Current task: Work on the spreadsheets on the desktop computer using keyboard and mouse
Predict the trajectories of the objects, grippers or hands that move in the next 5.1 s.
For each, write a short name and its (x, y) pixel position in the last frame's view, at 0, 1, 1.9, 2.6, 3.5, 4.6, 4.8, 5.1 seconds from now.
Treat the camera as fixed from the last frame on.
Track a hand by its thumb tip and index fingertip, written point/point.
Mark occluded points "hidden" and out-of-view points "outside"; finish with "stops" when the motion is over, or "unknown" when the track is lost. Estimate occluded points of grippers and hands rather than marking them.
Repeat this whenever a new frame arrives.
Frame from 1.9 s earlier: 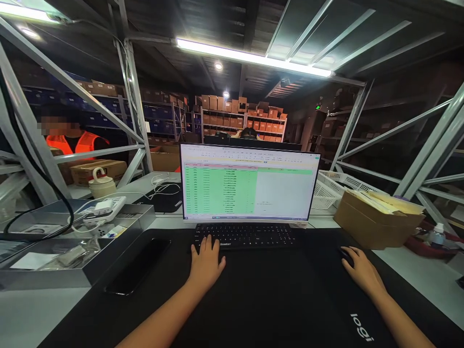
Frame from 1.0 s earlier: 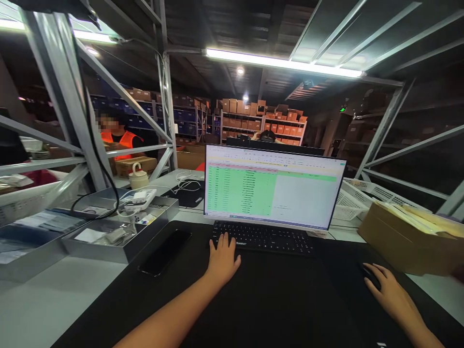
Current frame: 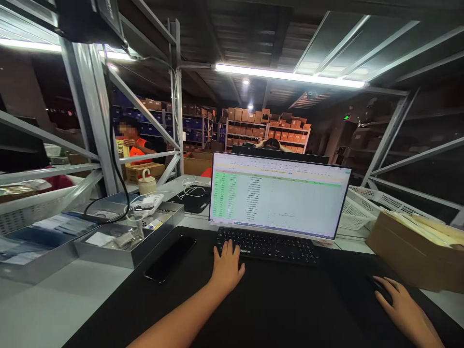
black computer mouse: (384, 291) (389, 291) (395, 293) (390, 294) (386, 291) stops
right hand: (378, 291)/(375, 279) (382, 290)/(379, 279) (388, 293)/(390, 280) (383, 293)/(383, 279) (379, 290)/(377, 278) (377, 292)/(375, 280) (377, 291)/(374, 280) (391, 299)/(384, 286)

